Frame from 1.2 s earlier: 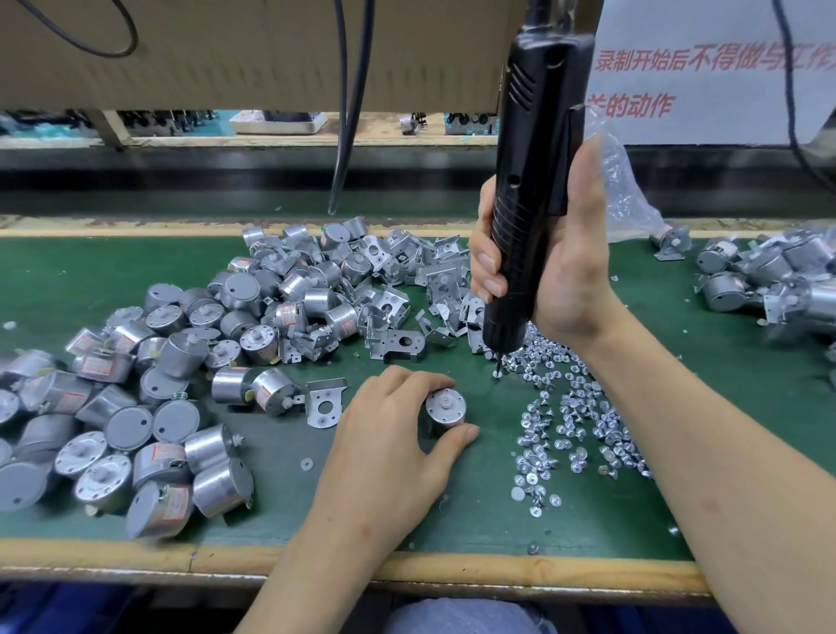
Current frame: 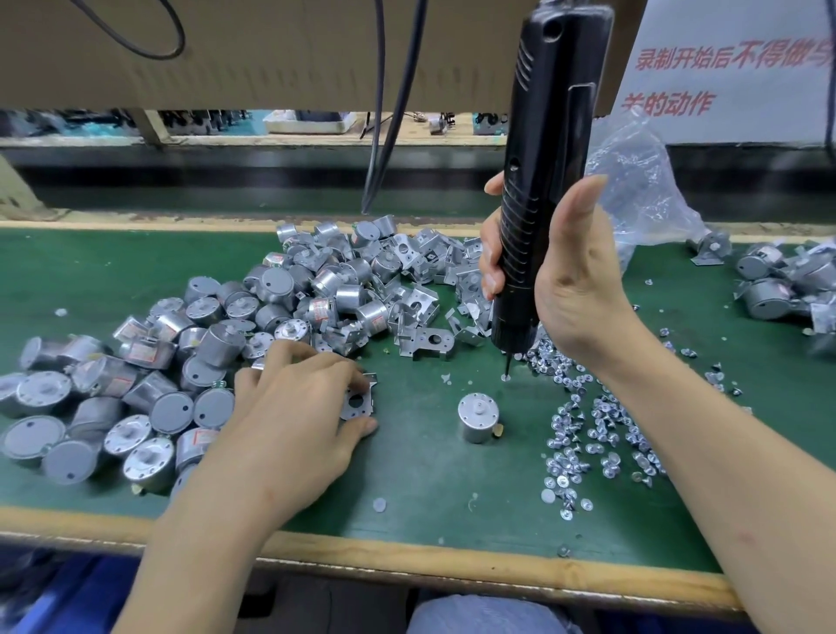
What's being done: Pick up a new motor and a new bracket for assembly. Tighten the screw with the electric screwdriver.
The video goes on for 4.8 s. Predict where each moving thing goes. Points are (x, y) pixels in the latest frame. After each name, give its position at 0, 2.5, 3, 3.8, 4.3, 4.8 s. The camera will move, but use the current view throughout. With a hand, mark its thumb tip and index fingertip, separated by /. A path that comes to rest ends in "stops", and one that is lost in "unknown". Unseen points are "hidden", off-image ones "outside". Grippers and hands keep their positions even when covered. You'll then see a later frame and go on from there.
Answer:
black electric screwdriver: (542, 183) hidden hidden (564, 180) (575, 178) (571, 183)
metal mounting bracket: (357, 399) (475, 411) (473, 412) (473, 398) stops
left hand: (382, 413)/(366, 383) (496, 437)/(478, 398) (491, 430)/(467, 398) (492, 434)/(484, 378) stops

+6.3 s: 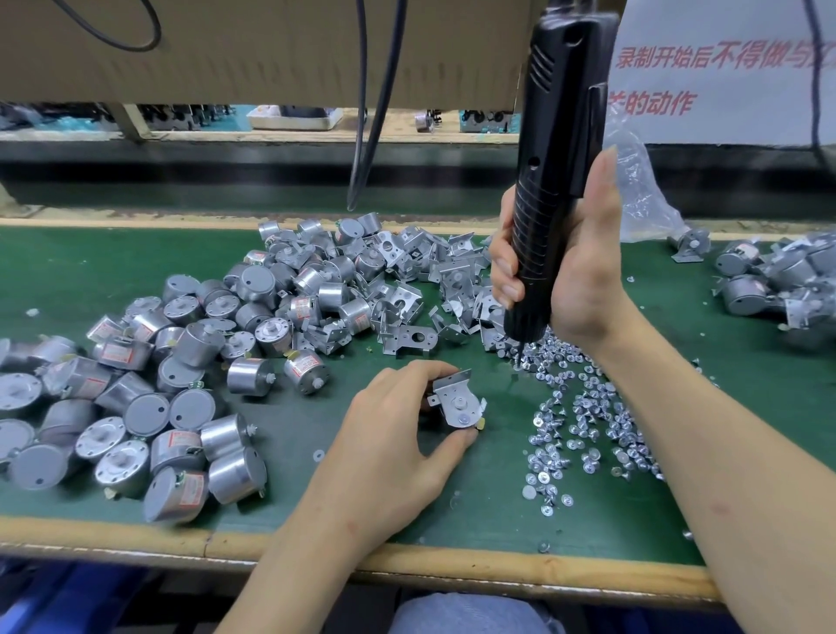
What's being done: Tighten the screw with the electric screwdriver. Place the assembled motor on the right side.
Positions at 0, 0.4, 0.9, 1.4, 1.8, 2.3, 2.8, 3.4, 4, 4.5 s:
black electric screwdriver: (551, 180) (547, 186) (532, 157) (502, 160) (498, 165) (489, 173) (488, 184) (536, 100) (536, 100) (469, 120)
silver cylindrical motor: (460, 413) (459, 413) (460, 413) (462, 412) (462, 412) (461, 411) (461, 411) (513, 409) hidden hidden
metal mounting bracket: (455, 397) (454, 397) (456, 396) (458, 400) (457, 398) (458, 399) (458, 400) (512, 394) hidden hidden
left hand: (476, 431)/(463, 374) (476, 430)/(466, 375) (474, 433)/(464, 376) (471, 431)/(459, 374) (474, 431)/(460, 371) (474, 428)/(460, 371) (477, 428)/(462, 381) (516, 440)/(519, 359) (443, 399)/(417, 348) (308, 388)/(299, 364)
right hand: (606, 146)/(496, 228) (602, 150)/(492, 235) (570, 132)/(469, 208) (550, 169)/(438, 212) (535, 164)/(429, 216) (517, 158)/(431, 232) (475, 172)/(456, 227) (501, 404)/(482, 396) (764, 235)/(647, 244) (410, 112)/(472, 55)

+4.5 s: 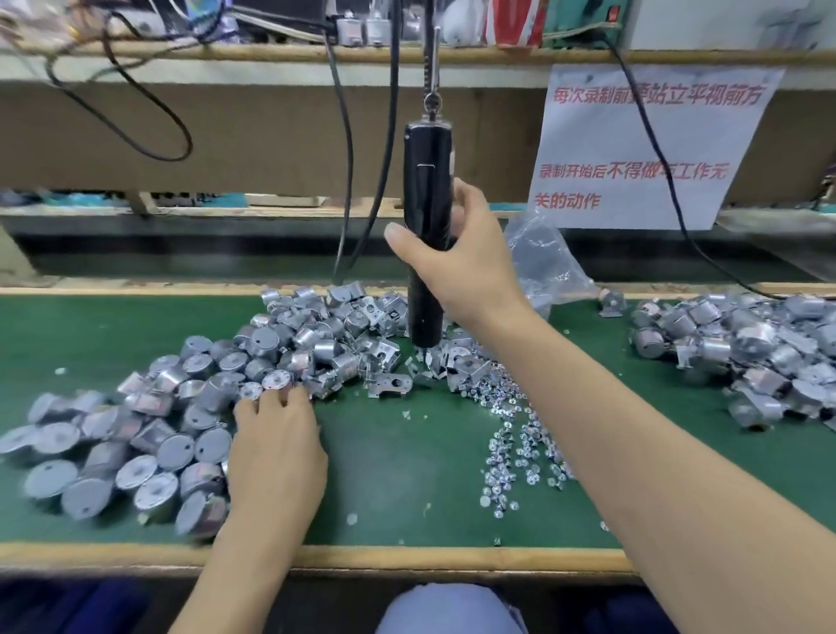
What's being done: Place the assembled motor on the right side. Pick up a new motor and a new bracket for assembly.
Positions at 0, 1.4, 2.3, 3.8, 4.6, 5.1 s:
black electric screwdriver: (427, 233) (505, 278) (495, 287) (498, 289) (493, 292) (483, 294)
left hand: (307, 427)/(299, 408) (440, 452)/(420, 437) (439, 450)/(416, 441) (444, 448)/(413, 438) (447, 450)/(410, 439) (407, 412)/(406, 400)
right hand: (387, 230)/(428, 190) (523, 220)/(478, 277) (517, 230)/(466, 282) (528, 245)/(465, 286) (512, 232)/(464, 294) (503, 234)/(457, 296)

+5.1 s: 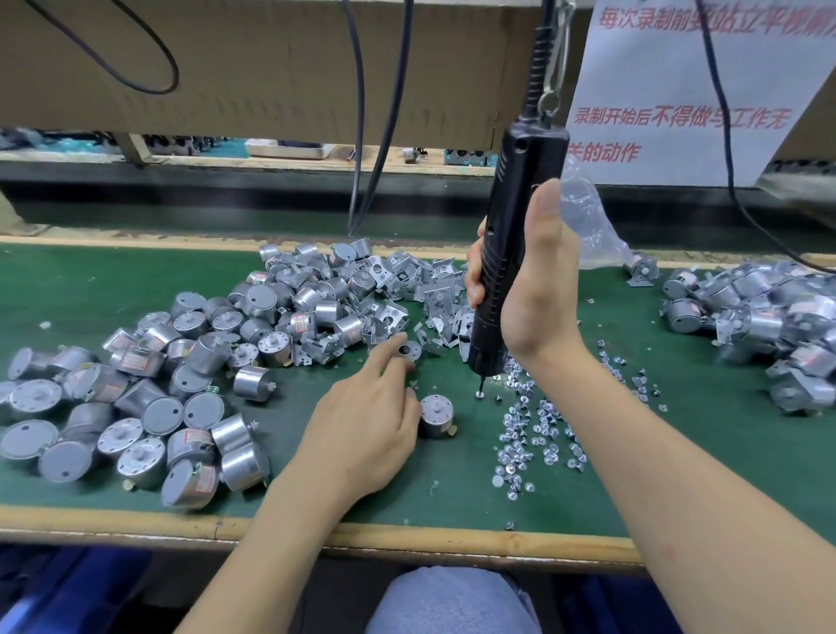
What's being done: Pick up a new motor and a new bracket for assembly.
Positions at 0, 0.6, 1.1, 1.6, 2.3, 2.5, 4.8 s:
metal mounting bracket: (405, 350) (381, 371) (423, 381) (386, 405) (400, 403) (408, 391) (432, 413)
left hand: (415, 382)/(414, 369) (394, 367)/(383, 379) (457, 430)/(430, 392) (394, 414)/(396, 405) (388, 404)/(395, 381) (389, 397)/(391, 373) (454, 435)/(432, 408)
right hand: (548, 169)/(479, 253) (532, 179)/(474, 249) (525, 180)/(476, 249) stops

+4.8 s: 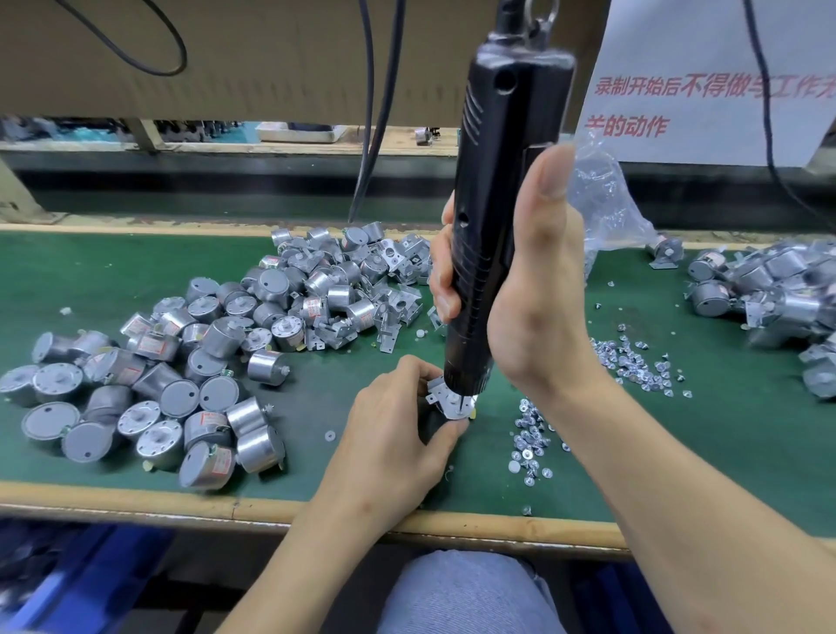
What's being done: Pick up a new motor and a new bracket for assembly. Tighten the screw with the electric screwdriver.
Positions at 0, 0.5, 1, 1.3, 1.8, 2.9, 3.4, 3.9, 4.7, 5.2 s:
black electric screwdriver: hidden (492, 216) (530, 184) (556, 217) (561, 220) (545, 195) (515, 196) (485, 196) (456, 205) (483, 108)
left hand: (469, 420)/(447, 393) (464, 419)/(443, 393) (461, 416)/(441, 387) (460, 418)/(444, 387) (460, 417)/(443, 386) (460, 417)/(449, 378) (460, 415)/(449, 375) (461, 414)/(450, 374) (458, 410)/(445, 370) (459, 414)/(448, 378)

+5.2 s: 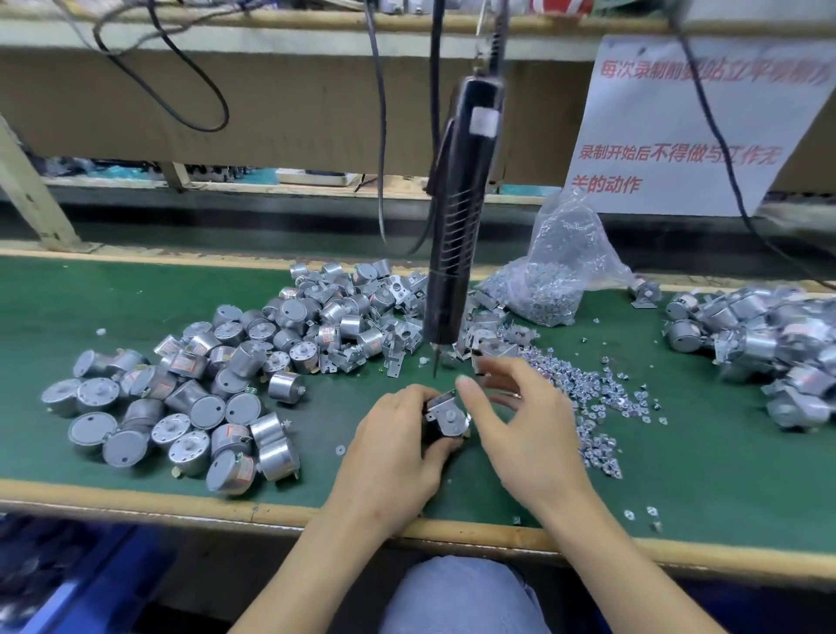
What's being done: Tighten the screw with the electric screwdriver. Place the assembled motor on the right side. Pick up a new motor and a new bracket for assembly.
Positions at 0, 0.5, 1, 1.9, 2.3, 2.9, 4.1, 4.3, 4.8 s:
black electric screwdriver: (460, 212) (460, 212) (460, 212) (523, 255) (518, 262) (524, 258) (519, 262) stops
silver cylindrical motor: (449, 421) (601, 383) hidden hidden hidden hidden hidden hidden hidden
metal mounting bracket: (445, 412) (600, 370) hidden hidden hidden hidden hidden hidden hidden
silver cylindrical motor: (278, 459) (282, 458) (286, 458) (415, 424) (423, 419) stops
silver cylindrical motor: (268, 429) (268, 429) (268, 429) (268, 429) (306, 476) stops
left hand: (457, 432)/(447, 399) (395, 437)/(366, 393) (302, 449)/(317, 406) (433, 439)/(433, 397) (442, 434)/(427, 396) stops
right hand: (458, 381)/(469, 364) (604, 368)/(583, 368) (561, 236)/(567, 241) (569, 230)/(488, 299) (551, 248)/(490, 305) (561, 241)/(489, 306) (560, 240)/(489, 307) (550, 254)/(483, 314) (553, 250)/(483, 313)

